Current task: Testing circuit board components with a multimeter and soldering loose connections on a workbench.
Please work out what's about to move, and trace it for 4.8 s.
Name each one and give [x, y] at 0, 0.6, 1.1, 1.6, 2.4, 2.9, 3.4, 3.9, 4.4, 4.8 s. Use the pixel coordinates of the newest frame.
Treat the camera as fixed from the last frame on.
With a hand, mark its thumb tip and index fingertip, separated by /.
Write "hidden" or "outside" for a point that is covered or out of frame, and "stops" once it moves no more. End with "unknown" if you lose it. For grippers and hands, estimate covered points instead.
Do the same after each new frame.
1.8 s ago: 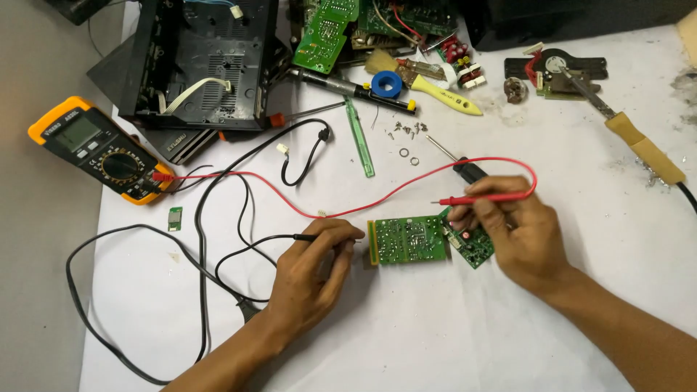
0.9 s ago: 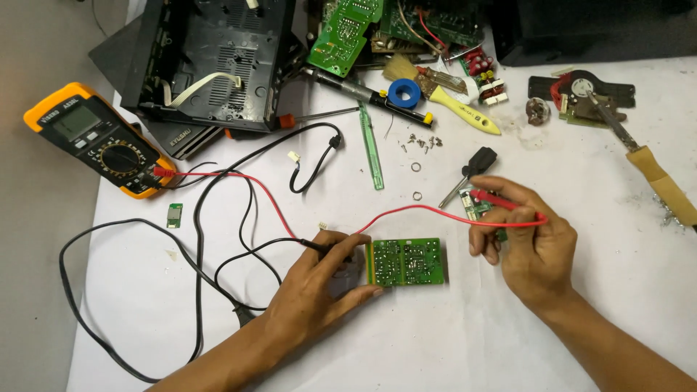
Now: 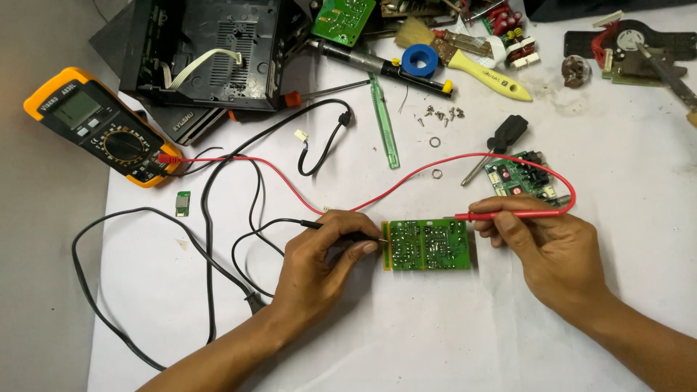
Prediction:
red multimeter probe: [503, 216] [509, 227] [503, 226] [480, 241] [478, 242] [479, 243] [479, 243] [477, 243] [477, 244] [462, 276]
black multimeter probe: [346, 232] [349, 233] [351, 237] [353, 240] [351, 239] [353, 239] [352, 238] [352, 238] [350, 239] [350, 253]
left hand: [372, 242]/[376, 234] [378, 246]/[376, 228] [379, 250]/[377, 234] [382, 252]/[378, 238] [382, 252]/[378, 238] [382, 252]/[378, 236] [383, 252]/[379, 238] [383, 252]/[379, 238] [382, 252]/[378, 240] [386, 263]/[381, 250]
right hand: [503, 212]/[478, 207] [497, 232]/[481, 225] [489, 230]/[476, 222] [463, 245]/[453, 237] [460, 246]/[451, 240] [459, 248]/[452, 238] [461, 248]/[452, 238] [460, 247]/[451, 239] [462, 248]/[452, 242] [440, 281]/[435, 269]

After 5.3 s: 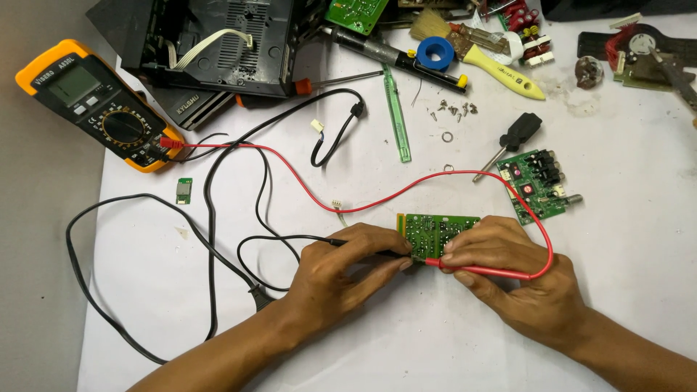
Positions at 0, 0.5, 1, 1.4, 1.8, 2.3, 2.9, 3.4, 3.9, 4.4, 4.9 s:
red multimeter probe: [477, 269] [479, 271] [501, 243] [493, 243] stops
black multimeter probe: [369, 249] [370, 250] [365, 237] stops
left hand: [408, 263]/[404, 249] [408, 265]/[405, 249] [393, 248]/[392, 235] stops
right hand: [454, 275]/[451, 262] [456, 276]/[451, 265] [484, 242]/[473, 237] [477, 244]/[465, 234] [476, 245]/[464, 237] stops

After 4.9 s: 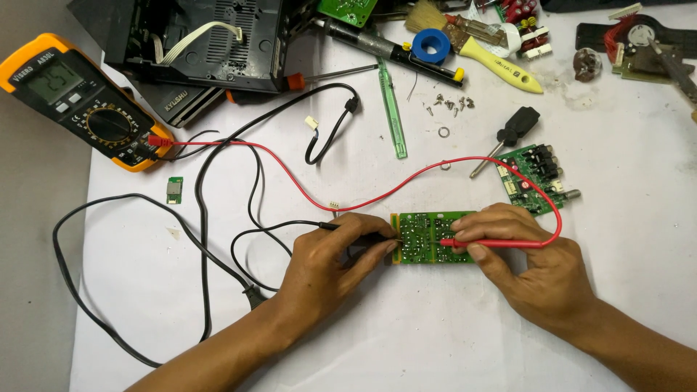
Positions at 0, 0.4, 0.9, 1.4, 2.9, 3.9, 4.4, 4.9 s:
red multimeter probe: [490, 243] [490, 243] [490, 245] [490, 246] [503, 248] [500, 241] stops
right hand: [469, 245]/[459, 238] [470, 244]/[460, 237] [468, 246]/[459, 239] [470, 248]/[460, 239] [481, 248]/[474, 243] [478, 241]/[469, 237] stops

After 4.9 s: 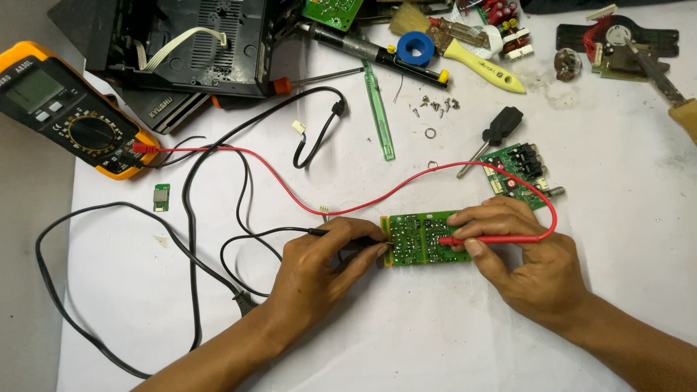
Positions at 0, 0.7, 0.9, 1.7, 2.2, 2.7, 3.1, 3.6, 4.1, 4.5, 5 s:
red multimeter probe: [488, 240] [490, 235] [488, 235] [477, 220] stops
black multimeter probe: [352, 238] [351, 239] [351, 239] [351, 239] [350, 239] [351, 238] [351, 238] [351, 239] [351, 239] [348, 232] [347, 225]
right hand: [467, 239]/[459, 237] [468, 236]/[458, 232] [466, 237]/[458, 233] [458, 219]/[448, 216] [458, 221]/[447, 218] [458, 221]/[449, 218] [456, 224]/[446, 219] stops

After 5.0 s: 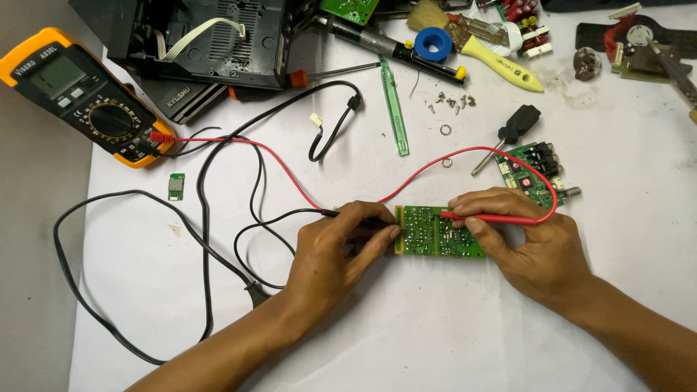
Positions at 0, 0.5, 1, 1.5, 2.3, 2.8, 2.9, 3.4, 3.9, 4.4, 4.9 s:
black multimeter probe: [362, 219] [364, 219] [366, 229] [367, 230] [368, 231] [370, 236] [370, 235] [369, 235] [368, 235] [367, 229] [368, 230]
left hand: [395, 233]/[389, 221] [395, 233]/[390, 221] [396, 240]/[393, 230] [397, 240]/[394, 230] [398, 240]/[395, 230] [399, 246]/[398, 234] [400, 245]/[399, 235] [398, 244]/[397, 234] [398, 249]/[398, 237] [399, 241]/[397, 233] [399, 241]/[397, 233]

